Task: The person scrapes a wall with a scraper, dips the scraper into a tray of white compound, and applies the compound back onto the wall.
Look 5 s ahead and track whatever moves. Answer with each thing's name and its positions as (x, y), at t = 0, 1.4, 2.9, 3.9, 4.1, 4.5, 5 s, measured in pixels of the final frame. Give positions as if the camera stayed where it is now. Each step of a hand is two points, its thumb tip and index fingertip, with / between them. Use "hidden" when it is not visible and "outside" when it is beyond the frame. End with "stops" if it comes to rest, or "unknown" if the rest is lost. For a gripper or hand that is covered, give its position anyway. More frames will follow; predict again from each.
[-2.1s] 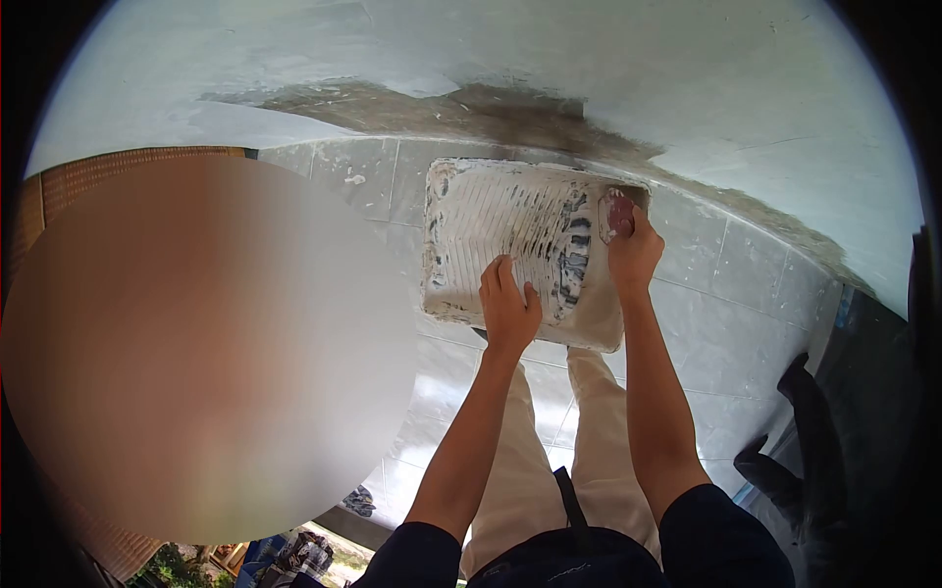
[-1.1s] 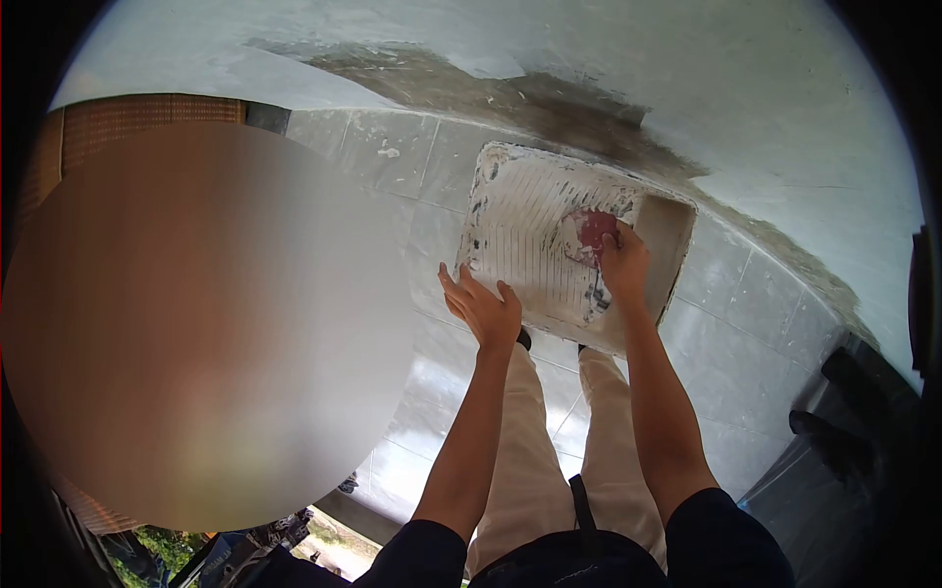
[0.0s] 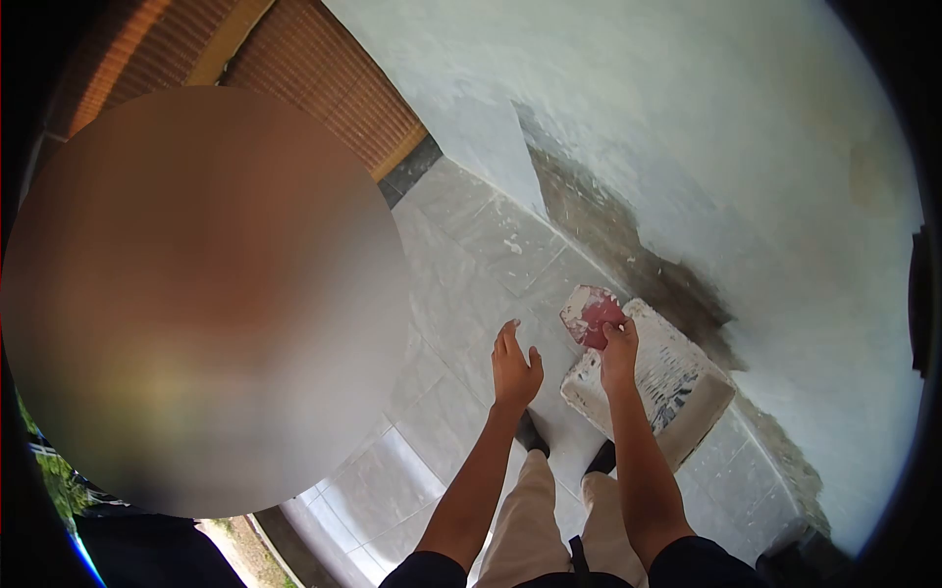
red plastic scraper: (592, 316) outside hidden hidden hidden hidden hidden
left hand: (531, 350)/(514, 320) (295, 31)/(263, 6) outside outside outside unknown
right hand: (603, 323)/(605, 315) outside unknown

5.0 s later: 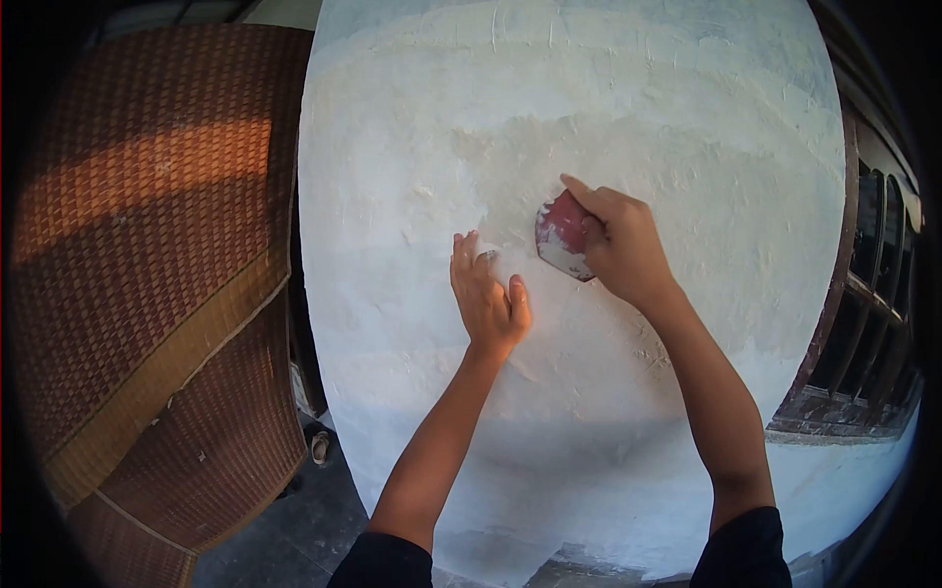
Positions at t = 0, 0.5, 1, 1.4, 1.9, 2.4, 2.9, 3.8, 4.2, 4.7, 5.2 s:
red plastic scraper: (565, 234) (592, 213) (620, 206) (592, 244) (610, 207) (577, 218) (574, 223) (679, 264) (698, 359) (780, 468) (786, 540)
left hand: (518, 277)/(488, 246) (510, 272)/(485, 251) (510, 273)/(480, 247) (518, 277)/(490, 256) (522, 278)/(489, 254) (513, 277)/(482, 255) (517, 276)/(483, 252) (517, 293)/(501, 268) (616, 392)/(613, 366) (728, 478)/(734, 474) (755, 536)/(757, 535)
right hand: (589, 230)/(566, 179) (621, 217)/(599, 163) (651, 204)/(634, 149) (624, 241)/(591, 195) (646, 214)/(643, 158) (606, 219)/(591, 165) (609, 221)/(586, 173) (706, 274)/(722, 237) (724, 363)/(735, 339) (793, 473)/(797, 463) (795, 545)/(799, 533)

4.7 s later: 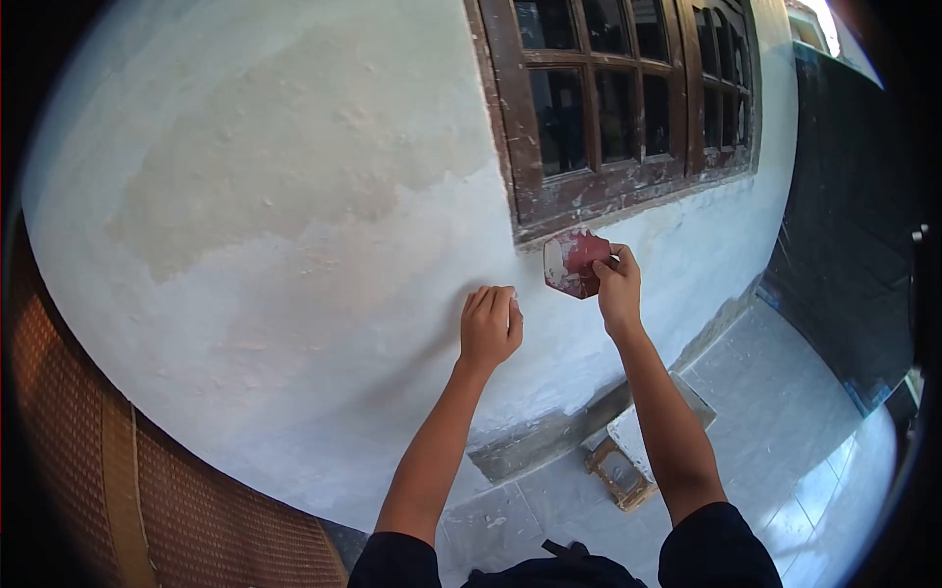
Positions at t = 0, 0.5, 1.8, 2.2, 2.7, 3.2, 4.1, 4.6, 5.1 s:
red plastic scraper: (575, 263) (657, 316) (706, 368) (693, 385) (688, 395) (682, 405) (676, 400) (676, 406) (671, 418)
left hand: (512, 304)/(514, 298) (610, 331)/(611, 329) (675, 388)/(674, 384) (665, 404)/(663, 404) (663, 416)/(662, 412) (662, 430)/(660, 420) (634, 442)/(617, 432) (630, 443)/(609, 438) (631, 445)/(611, 439)
right hand: (595, 261)/(594, 249) (672, 316)/(668, 303) (714, 366)/(711, 359) (700, 382)/(697, 377) (694, 392)/(692, 387) (688, 408)/(685, 401) (681, 400)/(677, 394) (682, 404)/(680, 398) (678, 414)/(677, 408)

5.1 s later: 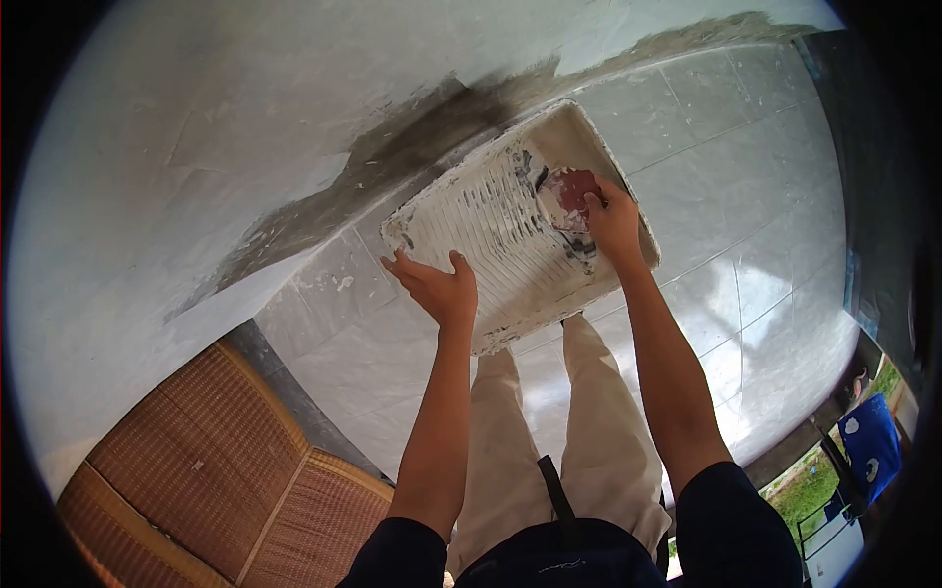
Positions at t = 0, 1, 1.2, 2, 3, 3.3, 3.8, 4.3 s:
red plastic scraper: (570, 197) (559, 204) (552, 206) (368, 174) hidden hidden hidden hidden
left hand: (451, 254)/(397, 247) (450, 257)/(401, 246) (450, 258)/(400, 250) (299, 241)/(248, 225) unknown
right hand: (588, 195)/(592, 175) (576, 200)/(578, 180) (568, 202)/(569, 182) (395, 166)/(384, 143) unknown

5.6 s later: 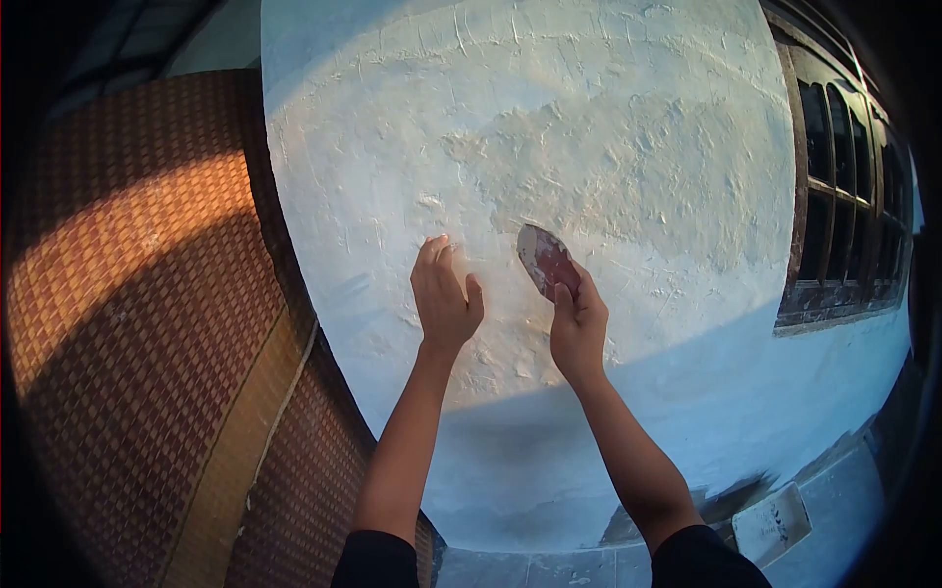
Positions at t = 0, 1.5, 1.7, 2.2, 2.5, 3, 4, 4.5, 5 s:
red plastic scraper: (548, 263) (483, 196) (505, 166) (503, 199) (522, 170) (487, 194) (511, 142) (510, 164) (500, 206)
left hand: (471, 274)/(450, 243) (431, 216)/(404, 185) (433, 219)/(405, 189) unknown
right hand: (561, 286)/(561, 259) (512, 187)/(478, 144) (532, 158)/(499, 120) (529, 182)/(500, 147) (546, 164)/(524, 121) (508, 178)/(474, 147) (531, 137)/(503, 96) (530, 153)/(513, 115) (521, 192)/(484, 168)

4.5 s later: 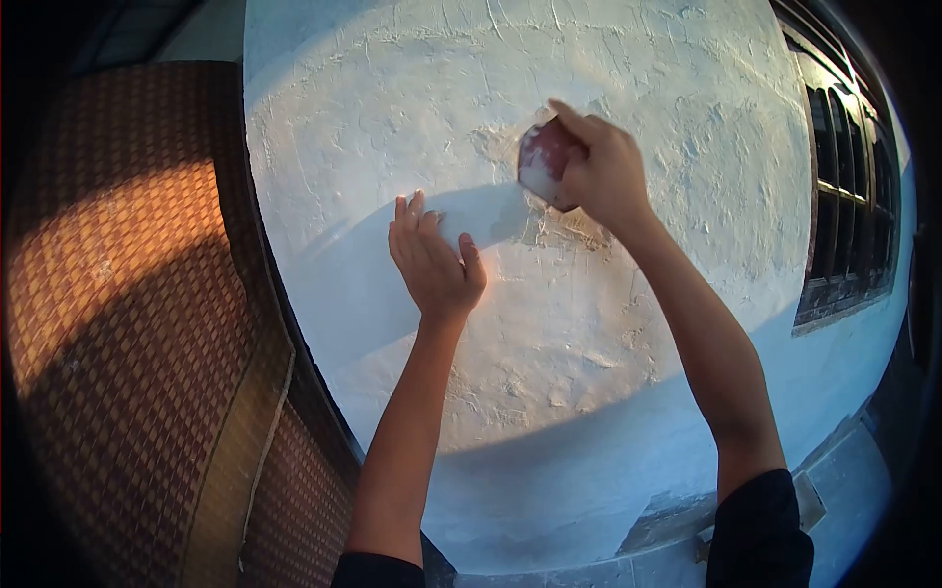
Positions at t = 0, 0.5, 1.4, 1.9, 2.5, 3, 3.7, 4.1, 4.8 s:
red plastic scraper: (549, 165) (540, 216) (548, 190) (522, 206) (548, 218) (579, 186) (604, 242) (660, 314) (795, 379)
right hand: (574, 153)/(552, 107) (565, 199)/(519, 169) (578, 178)/(543, 133) (540, 190)/(502, 155) (580, 204)/(541, 164) (611, 182)/(584, 129) (630, 234)/(618, 186) (682, 307)/(672, 267) (808, 374)/(807, 345)

